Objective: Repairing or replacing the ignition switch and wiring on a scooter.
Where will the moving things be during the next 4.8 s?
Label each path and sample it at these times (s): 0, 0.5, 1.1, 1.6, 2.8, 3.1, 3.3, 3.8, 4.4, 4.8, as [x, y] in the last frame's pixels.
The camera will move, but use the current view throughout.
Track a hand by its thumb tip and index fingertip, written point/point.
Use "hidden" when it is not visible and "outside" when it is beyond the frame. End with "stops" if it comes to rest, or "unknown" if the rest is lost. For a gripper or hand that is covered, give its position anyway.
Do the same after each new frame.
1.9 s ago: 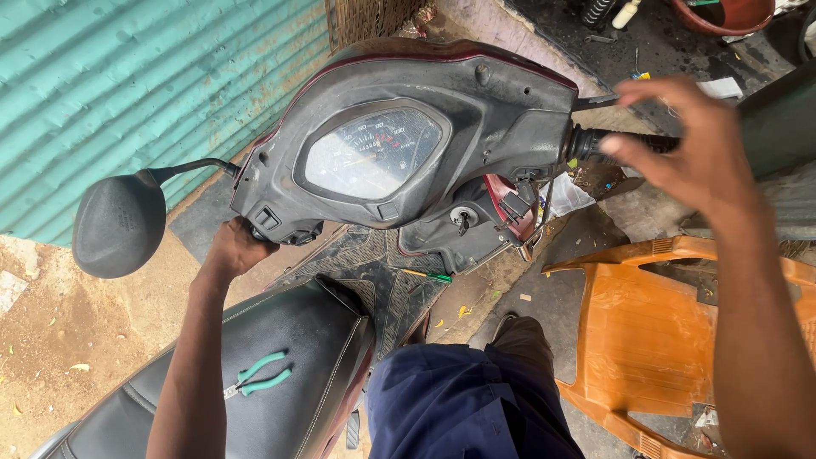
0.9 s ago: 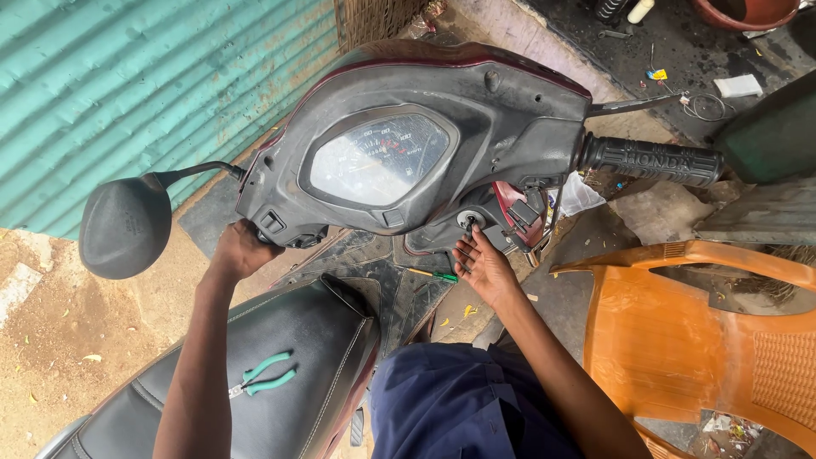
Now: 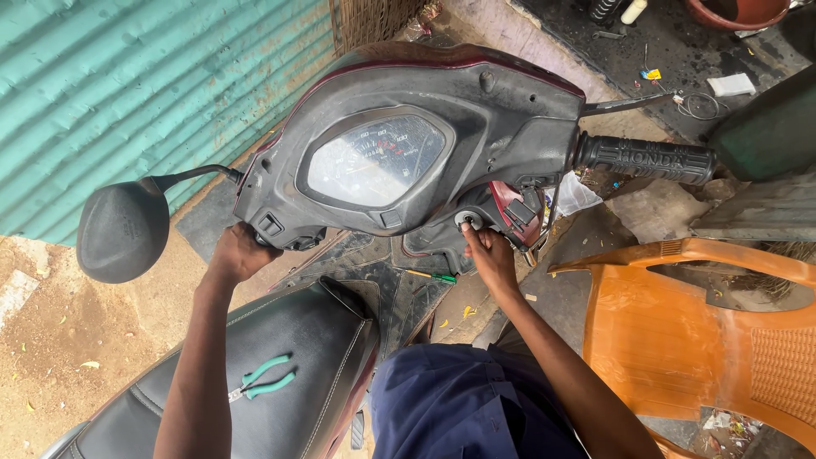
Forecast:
left hand: [243, 217]/[267, 215] [245, 216]/[268, 212] [246, 212]/[270, 207] [289, 247]/[268, 242] [286, 245]/[261, 244] [288, 243]/[266, 233] [291, 247]/[264, 239] [250, 216]/[272, 213] stops
right hand: [466, 225]/[477, 246] [463, 225]/[464, 248] [509, 238]/[561, 202] [513, 228]/[540, 192] [504, 238]/[545, 187] [512, 252]/[546, 234] [487, 248]/[475, 246] [482, 231]/[461, 238] [466, 229]/[472, 240] [459, 236]/[479, 252]

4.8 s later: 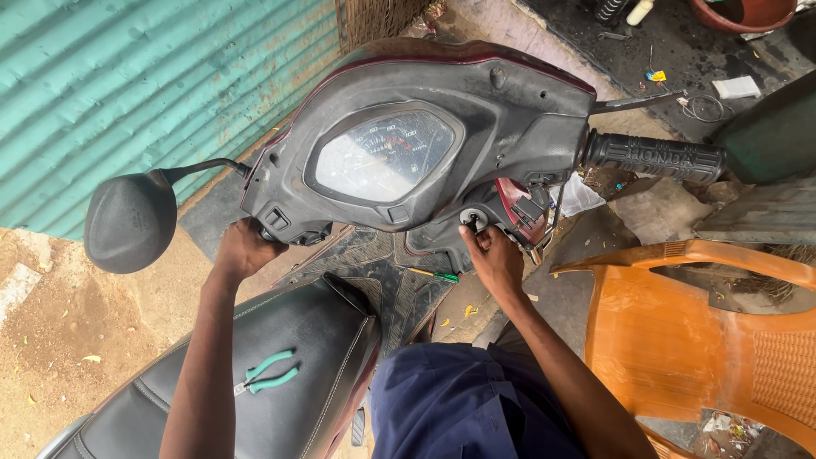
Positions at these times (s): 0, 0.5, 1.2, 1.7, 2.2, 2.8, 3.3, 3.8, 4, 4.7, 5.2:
left hand: [253, 213]/[273, 212] [288, 248]/[265, 228] [252, 211]/[274, 207] [251, 213]/[273, 209] [287, 245]/[266, 238] [287, 246]/[263, 235] [288, 243]/[268, 233] [282, 238]/[272, 228] [285, 245]/[270, 236] [283, 247]/[267, 244] [247, 213]/[275, 217]
right hand: [459, 231]/[479, 248] [473, 233]/[462, 256] [511, 234]/[553, 186] [512, 236]/[542, 186] stops

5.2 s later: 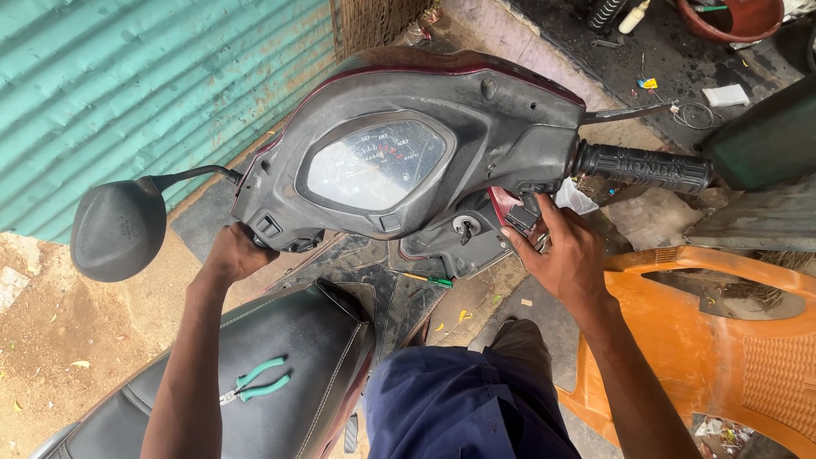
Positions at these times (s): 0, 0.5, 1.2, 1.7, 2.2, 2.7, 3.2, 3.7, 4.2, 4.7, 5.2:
maroon and black scooter: [384, 205] [385, 207] [386, 205] [388, 202] [390, 205] [391, 203] [391, 206] [393, 216] [391, 230] [390, 220] [388, 220]
left hand: [244, 212]/[273, 217] [260, 226]/[271, 228] [277, 247]/[262, 247] [280, 242]/[271, 241] [282, 246]/[265, 240] [285, 245]/[270, 240] [284, 247]/[266, 244] [281, 252]/[265, 251] [273, 260]/[258, 268] [261, 232]/[274, 229] [258, 228]/[269, 229]
right hand: [512, 233]/[538, 194] [513, 232]/[539, 196] [509, 236]/[538, 197] [506, 242]/[535, 192] [502, 231]/[532, 194] [509, 233]/[535, 195] [527, 230]/[535, 199] stops

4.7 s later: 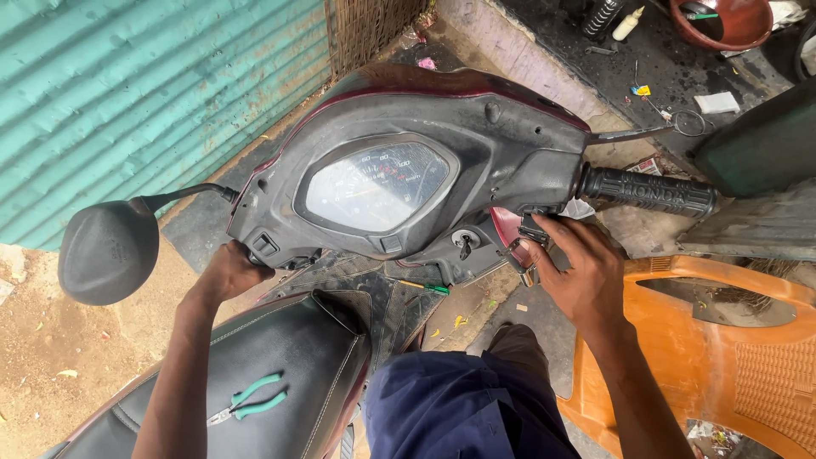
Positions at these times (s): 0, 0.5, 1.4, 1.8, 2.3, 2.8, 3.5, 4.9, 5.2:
left hand: [252, 242]/[266, 238] [250, 236]/[261, 236] [238, 232]/[263, 231] [237, 226]/[261, 222] [236, 225]/[264, 221] [237, 229]/[262, 233] [242, 233]/[265, 238] [273, 254]/[257, 254] [272, 255]/[256, 256]
right hand: [529, 241]/[538, 213] [529, 242]/[541, 214] [530, 236]/[538, 211] [528, 233]/[559, 202] [517, 230]/[550, 202] [523, 237]/[550, 211] [520, 239]/[548, 215] [513, 233]/[550, 210] [515, 233]/[549, 212]

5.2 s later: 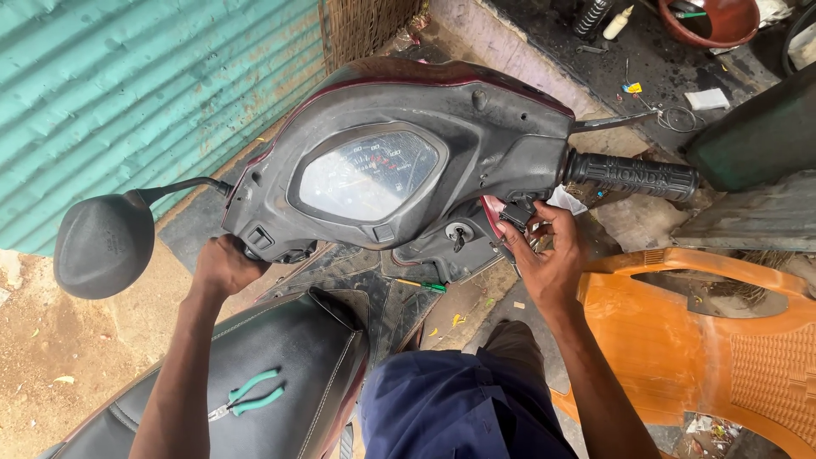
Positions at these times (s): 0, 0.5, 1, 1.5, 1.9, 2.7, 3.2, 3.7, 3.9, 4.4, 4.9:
maroon and black scooter: [376, 217] [379, 209] [378, 213] [377, 212] [380, 215] [384, 239] [383, 236] [384, 238] [387, 240] [383, 226] [378, 209]
left hand: [266, 257]/[251, 259] [272, 255]/[261, 250] [263, 257]/[245, 261] [266, 255]/[248, 257] [260, 259]/[244, 261] [260, 272]/[245, 280] [256, 262]/[254, 260] [255, 253]/[259, 260] [270, 272]/[249, 281] [241, 237]/[267, 233] [233, 230]/[260, 224]
right hand: [502, 228]/[534, 205] [495, 227]/[532, 200] [497, 224]/[532, 203] [504, 225]/[536, 199] [503, 229]/[534, 205] [520, 243]/[538, 215] [513, 242]/[536, 214] [510, 242]/[535, 213] [514, 239]/[535, 214] [517, 230]/[534, 205] [509, 238]/[536, 197]

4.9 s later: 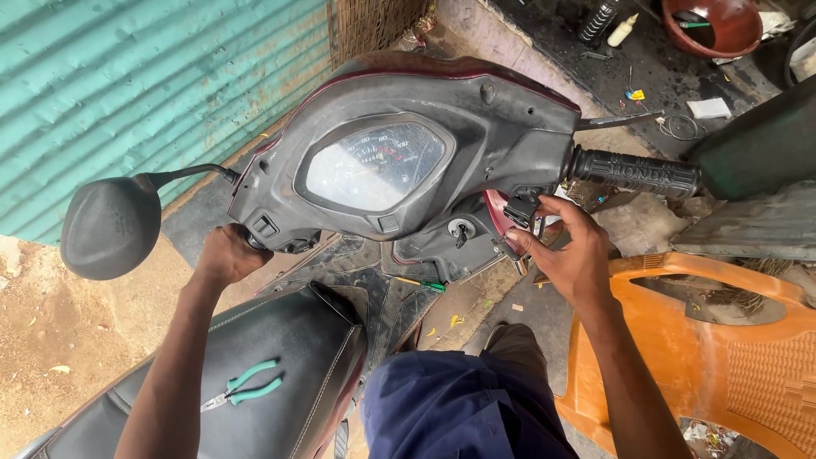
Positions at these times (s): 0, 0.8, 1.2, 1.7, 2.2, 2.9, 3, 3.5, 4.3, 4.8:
left hand: [237, 222]/[264, 217] [239, 213]/[265, 209] stops
right hand: [514, 237]/[543, 197] [582, 185]/[609, 145] [580, 181]/[612, 144] [581, 183]/[614, 144] [581, 188]/[619, 147] [582, 179]/[617, 136] [582, 177]/[615, 137] [535, 248]/[544, 244] [470, 233]/[465, 243] [458, 231]/[464, 250]

